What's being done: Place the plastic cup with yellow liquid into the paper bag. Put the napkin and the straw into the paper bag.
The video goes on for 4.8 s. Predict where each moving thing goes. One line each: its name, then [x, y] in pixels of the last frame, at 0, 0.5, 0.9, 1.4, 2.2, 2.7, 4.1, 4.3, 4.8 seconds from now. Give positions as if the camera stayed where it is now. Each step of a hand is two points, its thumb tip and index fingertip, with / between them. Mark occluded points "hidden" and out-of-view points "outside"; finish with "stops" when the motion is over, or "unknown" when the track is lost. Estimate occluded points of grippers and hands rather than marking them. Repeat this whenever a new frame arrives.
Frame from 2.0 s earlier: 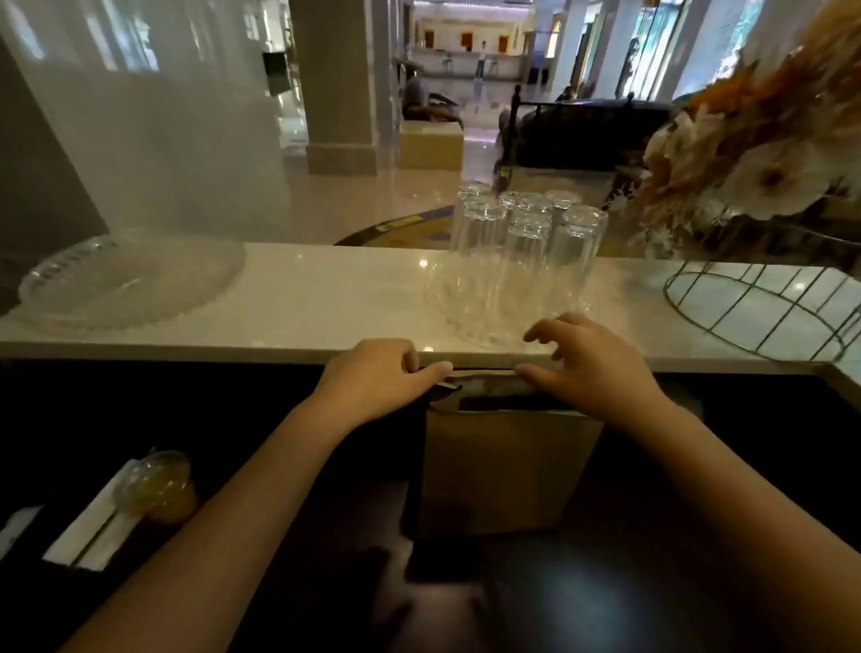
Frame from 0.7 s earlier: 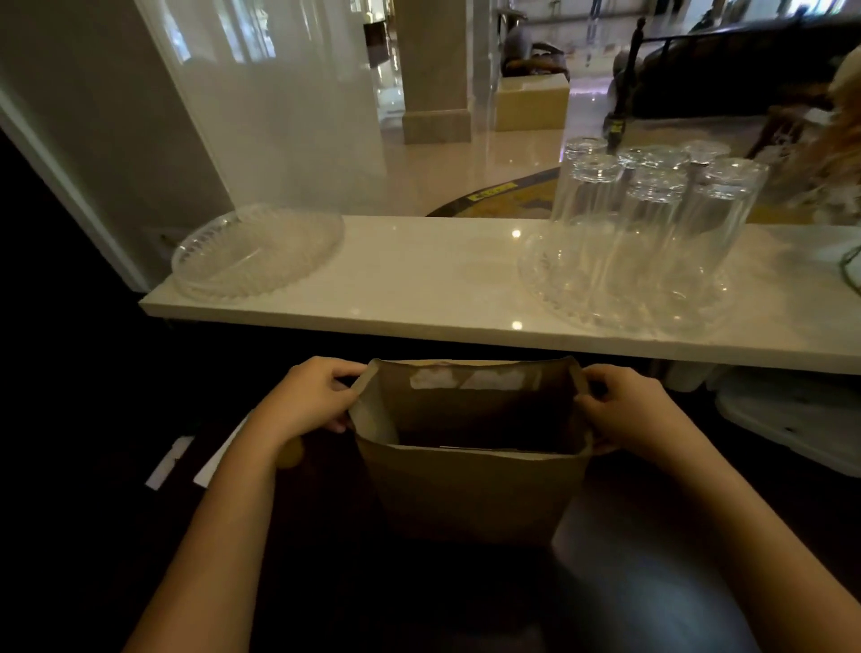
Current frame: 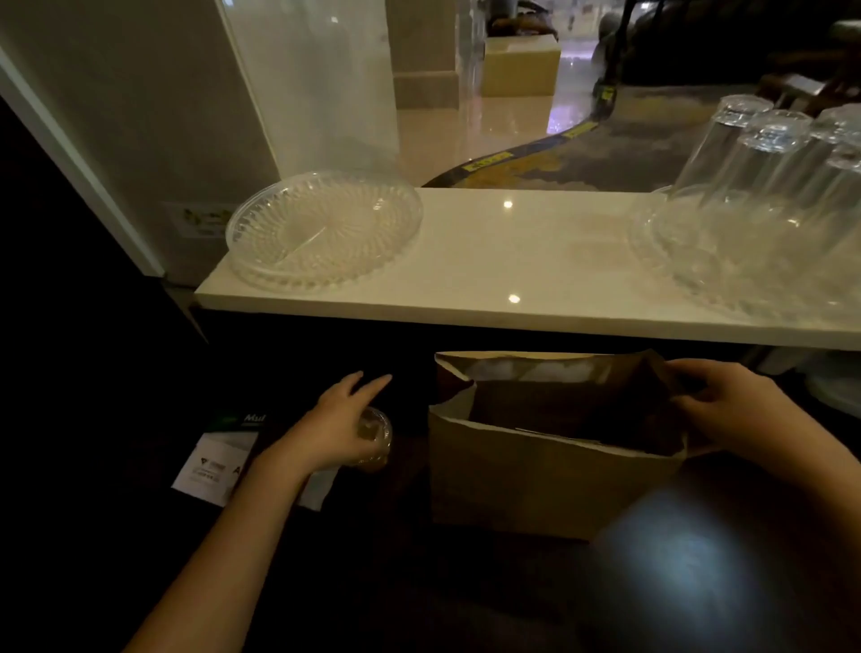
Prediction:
brown paper bag: [545, 451] [548, 450] [550, 448] [545, 442] [547, 413] [541, 417] [519, 435] stops
plastic cup of yellow drink: [370, 440] [369, 445] [364, 424] [536, 286] [529, 444] [520, 460] hidden hidden hidden
white napkin with black straw: [318, 487] [318, 487] [318, 487] [318, 487] [318, 487] [318, 487] [324, 458] [327, 461] [302, 427]
left hand: [389, 442]/[388, 371] [350, 472]/[392, 408] [369, 452]/[371, 378] [556, 345]/[574, 222] [527, 450]/[521, 423] [512, 448]/[509, 431] [330, 458]/[286, 449] [320, 463]/[294, 452] [296, 422]/[297, 423]
right hand: [674, 397]/[639, 374] [681, 399]/[645, 373] [674, 396]/[637, 372] [655, 390]/[627, 368] [647, 383]/[620, 363] [657, 385]/[623, 354] [642, 397]/[612, 364] [643, 400]/[612, 369] [644, 399]/[609, 372]

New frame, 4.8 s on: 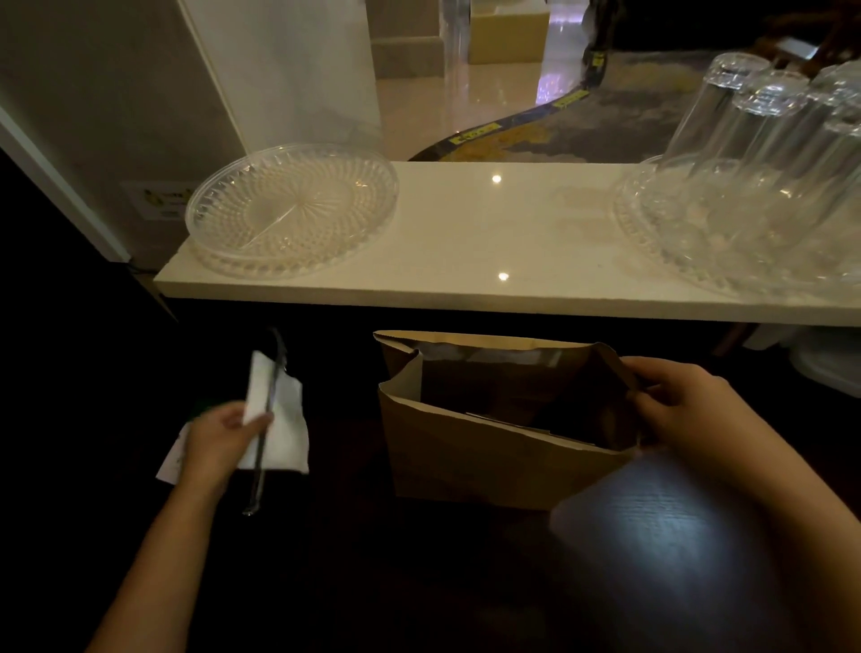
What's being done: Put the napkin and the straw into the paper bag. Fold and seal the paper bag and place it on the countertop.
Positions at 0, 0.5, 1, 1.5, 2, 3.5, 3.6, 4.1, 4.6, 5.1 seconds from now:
brown paper bag: [498, 428] [486, 463] [512, 420] [506, 424] [497, 423] [496, 441] [498, 446] [496, 446] [494, 453] [509, 465]
white napkin with black straw: [274, 420] [581, 390] [522, 410] [517, 419] hidden hidden hidden hidden hidden hidden
left hand: [270, 414]/[271, 414] [545, 370]/[557, 363] [488, 413]/[490, 396] [496, 408]/[491, 385] [389, 443]/[387, 385] [460, 413]/[450, 360] [458, 411]/[450, 365] [425, 362]/[446, 347] [417, 357]/[429, 347] [586, 383]/[577, 385]
right hand: [627, 384]/[591, 357] [616, 378]/[603, 373] [620, 375]/[596, 336] [616, 378]/[597, 336] [682, 401]/[629, 372] [548, 406]/[547, 383] [560, 397]/[552, 393] [595, 367]/[573, 358] [585, 383]/[588, 365] [580, 395]/[575, 398]

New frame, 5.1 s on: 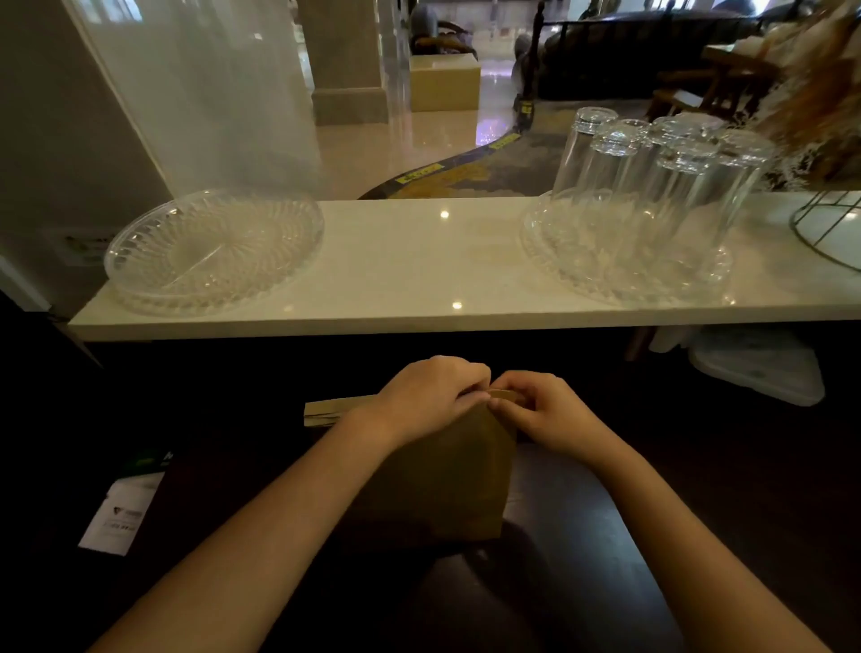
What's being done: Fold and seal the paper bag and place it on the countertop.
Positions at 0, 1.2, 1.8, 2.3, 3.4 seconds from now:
brown paper bag: [430, 474] [418, 469] [423, 472] [416, 435] [424, 180]
left hand: [491, 388]/[485, 391] [345, 400]/[325, 421] [349, 493]/[335, 439] [339, 462]/[320, 403] [345, 187]/[328, 145]
right hand: [487, 399]/[483, 403] [491, 400]/[482, 412] [500, 481]/[492, 434] [498, 448]/[493, 398] [510, 192]/[509, 147]

